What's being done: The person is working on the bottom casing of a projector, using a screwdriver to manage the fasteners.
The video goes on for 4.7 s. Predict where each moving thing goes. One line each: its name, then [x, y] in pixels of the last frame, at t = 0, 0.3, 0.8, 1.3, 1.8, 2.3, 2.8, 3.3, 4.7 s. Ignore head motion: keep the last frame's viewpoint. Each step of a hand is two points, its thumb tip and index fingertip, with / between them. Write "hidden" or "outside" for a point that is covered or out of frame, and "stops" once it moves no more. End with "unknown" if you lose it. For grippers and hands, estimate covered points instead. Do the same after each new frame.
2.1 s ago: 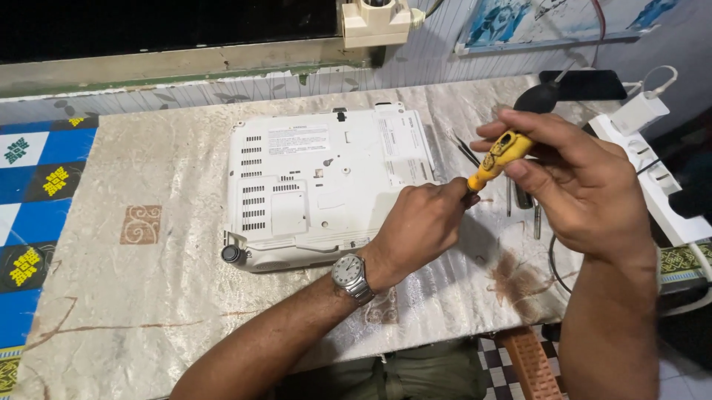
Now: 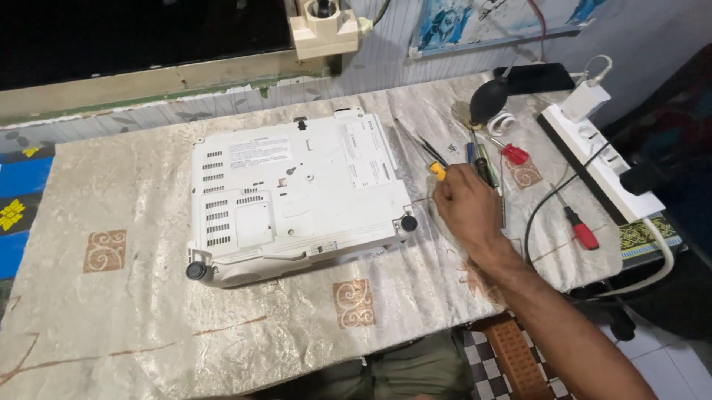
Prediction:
white projector: [298, 198] [298, 198] [301, 196] [302, 207] [295, 208] [294, 219] [292, 220] [292, 222] [314, 180]
yellow-handled screwdriver: [436, 169] [420, 151] [436, 184] [436, 184] [436, 184] [436, 184] [436, 184] [436, 184] hidden
right hand: [444, 181]/[452, 192] [431, 168]/[448, 175] [342, 112]/[346, 129] [361, 94]/[364, 117] [392, 213]/[395, 201] [360, 277]/[367, 246] [348, 278]/[374, 241] [372, 112]/[382, 110] [377, 113]/[371, 143]

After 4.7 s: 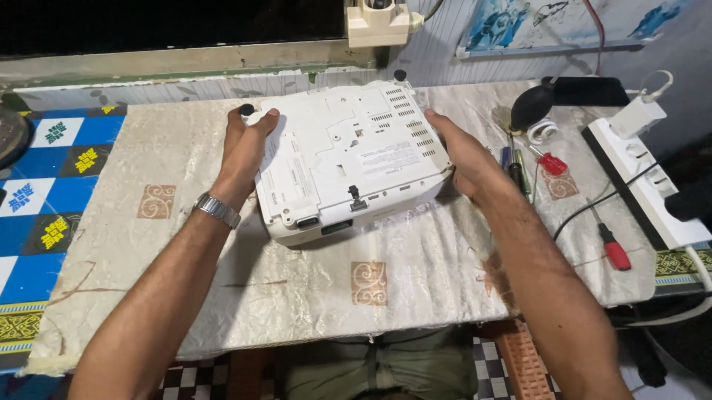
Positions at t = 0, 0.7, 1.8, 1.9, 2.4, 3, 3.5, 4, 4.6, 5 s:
yellow-handled screwdriver: hidden [474, 185] [587, 83] [584, 83] [567, 93] [589, 91] [604, 92] [618, 94] [568, 100] [541, 97]
left hand: [286, 111]/[248, 110] [390, 214]/[383, 151] [393, 207]/[397, 169] [394, 205]/[397, 169] [396, 206]/[397, 169] [443, 174]/[449, 158] [483, 139]/[493, 134] [477, 130]/[488, 135] [408, 167]/[419, 158] [394, 175]/[402, 164]
right hand: [417, 100]/[407, 132] [460, 163]/[471, 161] [547, 83]/[550, 84] [549, 87]/[547, 90] [539, 100]/[538, 107] [558, 92]/[548, 104] [577, 90]/[562, 103] [588, 91]/[577, 96] [550, 96]/[524, 107] [522, 98]/[500, 112]

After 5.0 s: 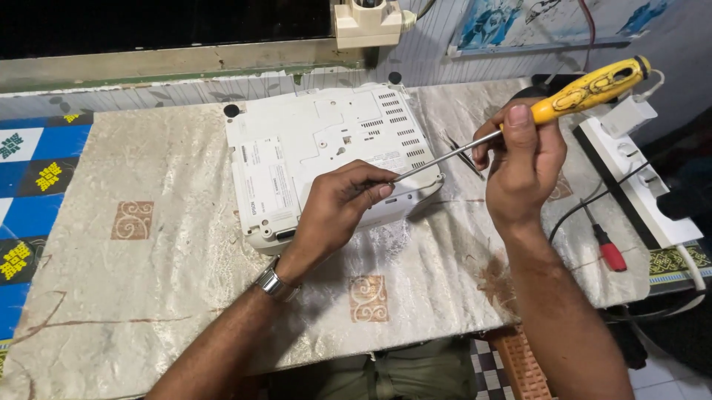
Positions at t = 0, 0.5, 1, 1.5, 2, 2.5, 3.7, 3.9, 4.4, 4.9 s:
yellow-handled screwdriver: [547, 109] [538, 97] [493, 102] [481, 108] [464, 123] [470, 116] [451, 111] [454, 108] [457, 114] [453, 116]
left hand: [390, 187]/[398, 175] [396, 191]/[407, 178] [402, 193]/[421, 182] [400, 188]/[420, 182] [410, 192]/[419, 184] [420, 197]/[422, 183] [428, 184]/[418, 179] [426, 185]/[416, 177] [395, 191]/[418, 179] [392, 193]/[416, 183]
right hand: [524, 108]/[500, 121] [497, 105]/[486, 121] [459, 117]/[458, 127] [450, 123]/[451, 132] [416, 148]/[447, 139] [421, 150]/[474, 74] [453, 105]/[442, 70] [454, 107]/[450, 57] [444, 140]/[438, 74] [465, 114]/[429, 72]

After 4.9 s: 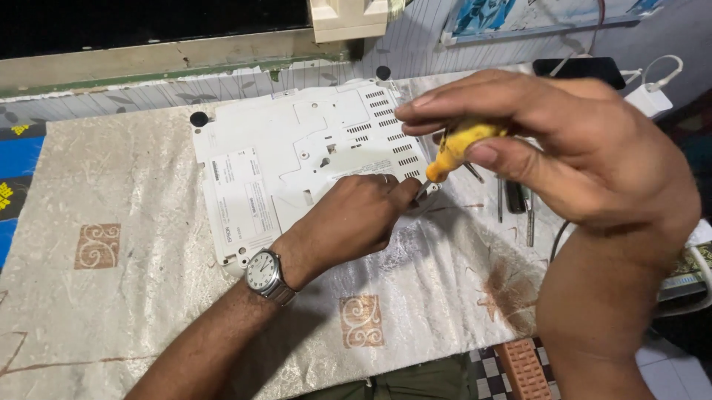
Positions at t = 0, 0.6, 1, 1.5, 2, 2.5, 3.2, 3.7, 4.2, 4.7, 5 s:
yellow-handled screwdriver: [456, 148] [453, 133] [433, 133] [448, 127] [452, 144] [443, 140] [445, 116] [534, 64] [508, 61] [534, 55] [533, 66]
left hand: [385, 207]/[411, 196] [378, 211]/[412, 194] [389, 210]/[409, 192] [378, 210]/[412, 182] [394, 217]/[412, 190] [376, 215]/[410, 192] [377, 218]/[412, 188] [412, 204]/[422, 171] [414, 202]/[423, 181] [403, 179]/[404, 165] [410, 178]/[401, 152]
right hand: [471, 146]/[424, 91] [449, 140]/[420, 82] [424, 166]/[398, 67] [412, 171]/[428, 87] [383, 163]/[434, 124] [421, 168]/[409, 124] [408, 158]/[459, 83] [545, 28]/[574, 40] [496, 52]/[522, 32] [539, 12]/[566, 4] [560, 11]/[554, 26]

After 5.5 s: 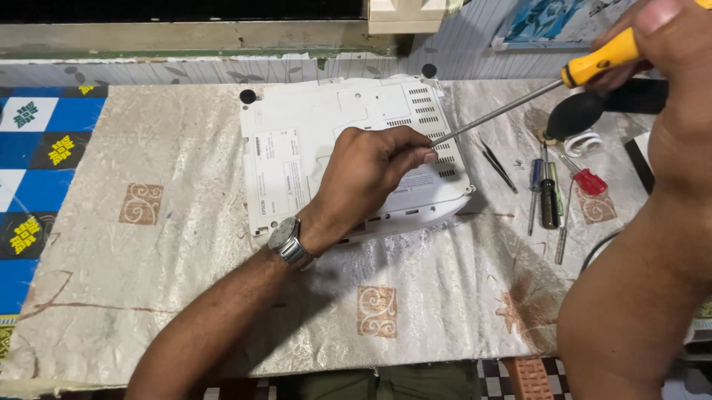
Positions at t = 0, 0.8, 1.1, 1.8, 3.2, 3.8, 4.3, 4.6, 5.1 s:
yellow-handled screwdriver: [584, 69] [522, 87] [516, 92] [510, 103] [521, 87] [461, 108] [455, 116] [450, 116] [429, 124]
left hand: [435, 155]/[433, 148] [389, 182]/[370, 177] [385, 181]/[363, 179] [388, 185]/[370, 182] [404, 206]/[398, 199] [396, 206]/[406, 202] [393, 208]/[402, 202] [393, 209]/[400, 203] [391, 206]/[397, 207]
right hand: [647, 6]/[588, 51] [542, 52]/[585, 10] [553, 55]/[585, 11] [522, 81]/[563, 26] [498, 91]/outside [431, 122]/[483, 31] [425, 135]/[472, 57] [420, 137]/[466, 60] [431, 143]/[443, 60]

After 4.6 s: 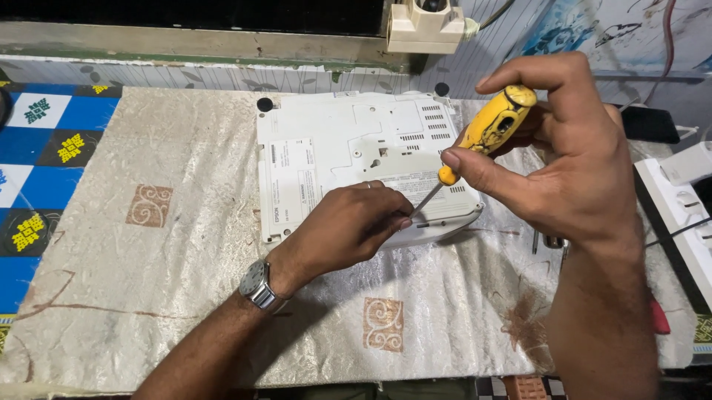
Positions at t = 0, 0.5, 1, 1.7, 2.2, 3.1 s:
yellow-handled screwdriver: [476, 138] [462, 145] [463, 156] [463, 157] [466, 152] [456, 150]
left hand: [409, 224]/[414, 218] [407, 221]/[412, 222] [417, 224]/[407, 226] [417, 223]/[430, 199] [415, 226]/[433, 191] [397, 227]/[418, 210]
right hand: [445, 156]/[495, 86] [463, 164]/[481, 86] [449, 163]/[461, 78] [414, 196]/[454, 117] [420, 192]/[451, 117] [429, 161]/[470, 102]

